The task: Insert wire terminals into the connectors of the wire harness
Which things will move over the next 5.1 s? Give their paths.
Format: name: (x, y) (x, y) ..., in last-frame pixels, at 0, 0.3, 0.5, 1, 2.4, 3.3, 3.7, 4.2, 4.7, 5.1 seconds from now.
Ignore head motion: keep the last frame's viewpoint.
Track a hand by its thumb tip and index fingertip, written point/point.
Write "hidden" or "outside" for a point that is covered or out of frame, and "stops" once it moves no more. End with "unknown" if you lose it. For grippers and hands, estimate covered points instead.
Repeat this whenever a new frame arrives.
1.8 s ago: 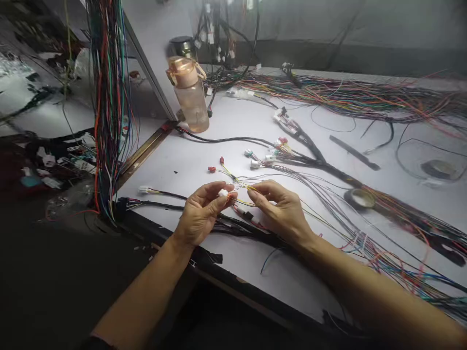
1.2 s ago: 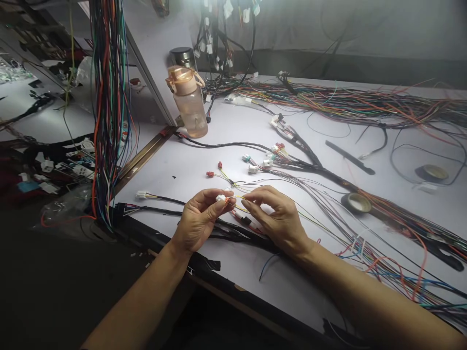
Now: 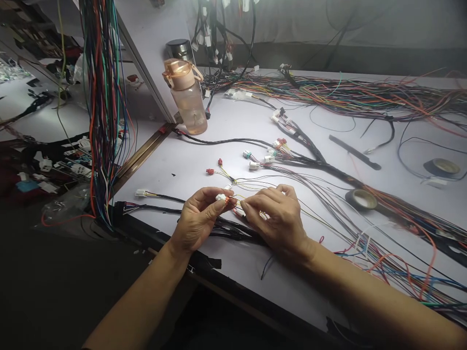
white and orange connector: (223, 198) (222, 198) (222, 197) (222, 196) (216, 193) (215, 193) (215, 195) (217, 194) (218, 198) (220, 198)
bunch of yellow wires: (239, 204) (239, 206) (238, 207) (237, 206) (277, 210) (277, 216) (281, 215) (285, 210) (254, 231) (257, 224)
left hand: (224, 202)/(225, 194) (223, 201)/(222, 195) (223, 201)/(222, 193) (225, 198)/(224, 194) (214, 192)/(214, 186) (213, 193)/(213, 187) (214, 194)/(215, 189) (217, 196)/(216, 189) (218, 198)/(218, 192) (218, 199)/(219, 194)
right hand: (244, 203)/(247, 211) (245, 204)/(246, 216) (244, 204)/(246, 217) (240, 205)/(240, 204) (261, 181)/(253, 176) (267, 207)/(270, 210) (272, 194)/(273, 192) (274, 192)/(276, 188) (241, 214)/(246, 214) (250, 202)/(252, 206)

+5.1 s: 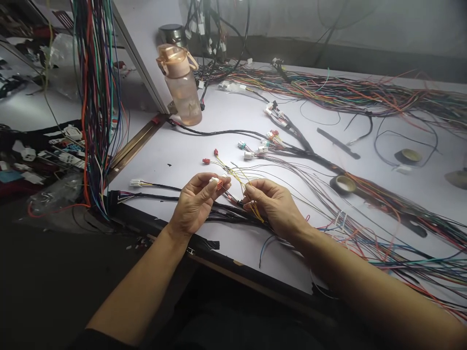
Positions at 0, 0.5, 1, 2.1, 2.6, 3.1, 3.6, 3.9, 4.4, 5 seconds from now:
white and orange connector: (217, 183) (222, 187) (220, 188) (224, 189) (224, 188) (225, 188) (225, 189) (228, 191) (228, 192) (225, 187)
bunch of yellow wires: (252, 205) (247, 210) (251, 211) (250, 209) (252, 208) (250, 208) (247, 210) (248, 210) (248, 213) (250, 215)
left hand: (216, 183)/(216, 179) (225, 192)/(224, 185) (223, 192)/(221, 184) (225, 195)/(223, 183) (225, 192)/(223, 182) (226, 194)/(225, 183) (226, 196)/(224, 183) (230, 199)/(228, 185) (231, 198)/(229, 185) (228, 194)/(224, 183)
right hand: (246, 185)/(248, 191) (233, 189)/(239, 197) (237, 183)/(243, 196) (232, 185)/(236, 196) (237, 182)/(235, 184) (238, 181)/(236, 184) (238, 186)/(235, 181) (237, 185)/(235, 187) (240, 184)/(235, 184) (237, 185)/(237, 191)

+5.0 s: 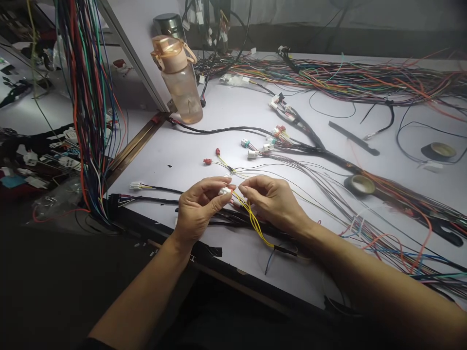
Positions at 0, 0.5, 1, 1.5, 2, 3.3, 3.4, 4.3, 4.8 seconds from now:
white and orange connector: (226, 192) (224, 190) (228, 194) (217, 185) (220, 188) (218, 177) (219, 178) (233, 165) (233, 165)
bunch of yellow wires: (255, 222) (257, 222) (257, 225) (258, 229) (261, 232) (257, 219) (257, 218) (261, 232) (260, 232)
left hand: (230, 199)/(225, 188) (227, 196)/(224, 186) (232, 200)/(228, 189) (218, 187)/(215, 182) (223, 195)/(217, 185) (228, 177)/(220, 169) (229, 176)/(221, 169) (274, 136)/(281, 120) (282, 134)/(275, 135)
right hand: (240, 189)/(240, 195) (243, 185)/(246, 197) (239, 192)/(241, 200) (239, 194)/(240, 204) (240, 194)/(243, 206) (243, 179)/(240, 192) (243, 179)/(241, 192) (242, 195)/(237, 205) (239, 198)/(235, 206)

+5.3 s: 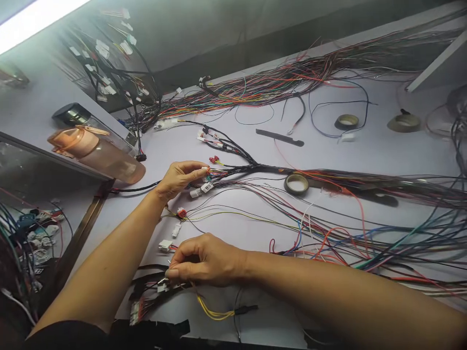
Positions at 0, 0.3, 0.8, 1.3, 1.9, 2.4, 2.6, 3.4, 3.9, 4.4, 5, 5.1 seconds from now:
white and orange connector: (181, 213) (181, 213) (181, 213) (181, 213) (181, 213) (181, 213) (184, 216) (162, 232) (163, 239) (168, 246) (169, 247) (172, 249)
bunch of yellow wires: (203, 305) (205, 306) (200, 309) (202, 299) (209, 279) (216, 259) (217, 258) (189, 322) (195, 292) (196, 291) (199, 291) (200, 292)
left hand: (209, 172)/(209, 169) (208, 172)/(209, 169) (160, 205)/(167, 197) (165, 257)/(166, 238) (160, 258)/(166, 250) (171, 227)/(175, 215) (184, 221)/(186, 204) (157, 236)/(160, 226) (161, 243)/(159, 235) (169, 253)/(164, 243) (173, 255)/(166, 246) (175, 258)/(169, 248)
right hand: (167, 280)/(174, 280) (168, 280)/(175, 279) (168, 270)/(177, 279) (171, 256)/(181, 262) (179, 236)/(186, 241) (190, 221)/(198, 221) (191, 220)/(198, 221) (167, 293)/(171, 299) (177, 252)/(180, 258) (176, 249)/(180, 256) (178, 249)/(184, 258) (178, 250)/(183, 261)

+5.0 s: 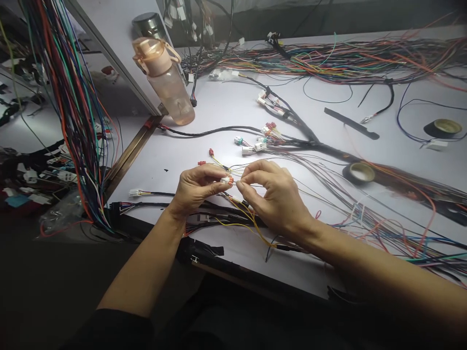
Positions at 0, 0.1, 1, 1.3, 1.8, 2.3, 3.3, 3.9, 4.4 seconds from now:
white and orange connector: (227, 180) (230, 183) (231, 185) (228, 182) (233, 186) (225, 179) (218, 177) (222, 175) (221, 172)
bunch of yellow wires: (253, 222) (254, 223) (254, 222) (256, 221) (258, 223) (255, 220) (251, 200) (269, 195) (235, 195)
left hand: (230, 188)/(227, 178) (231, 191)/(229, 180) (233, 191)/(228, 181) (229, 187)/(226, 179) (232, 193)/(231, 183) (227, 182)/(226, 175) (218, 176)/(217, 168) (218, 174)/(217, 165) (217, 173)/(217, 165)
right hand: (240, 183)/(241, 193) (238, 184)/(240, 195) (235, 187)/(236, 195) (236, 186)/(235, 190) (236, 188)/(238, 195) (238, 186)/(242, 194) (272, 192)/(266, 183) (278, 201)/(273, 204) (243, 220)/(242, 212)

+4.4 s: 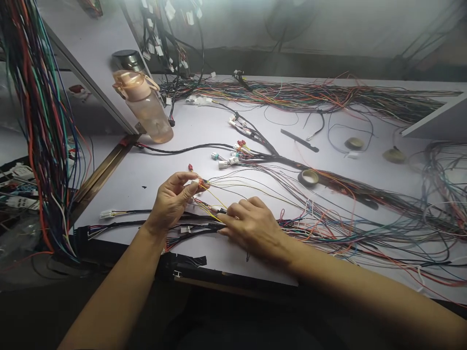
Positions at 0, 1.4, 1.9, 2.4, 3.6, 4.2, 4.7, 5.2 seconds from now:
bunch of yellow wires: (215, 204) (224, 208) (224, 208) (225, 209) hidden hidden hidden (218, 207)
right hand: (222, 226)/(222, 219) (249, 153)/(246, 151) (247, 153)/(244, 155) (279, 152)/(273, 150) (325, 231)/(319, 229) (362, 275)/(352, 266) (356, 264)/(360, 267) (364, 272)/(356, 264)

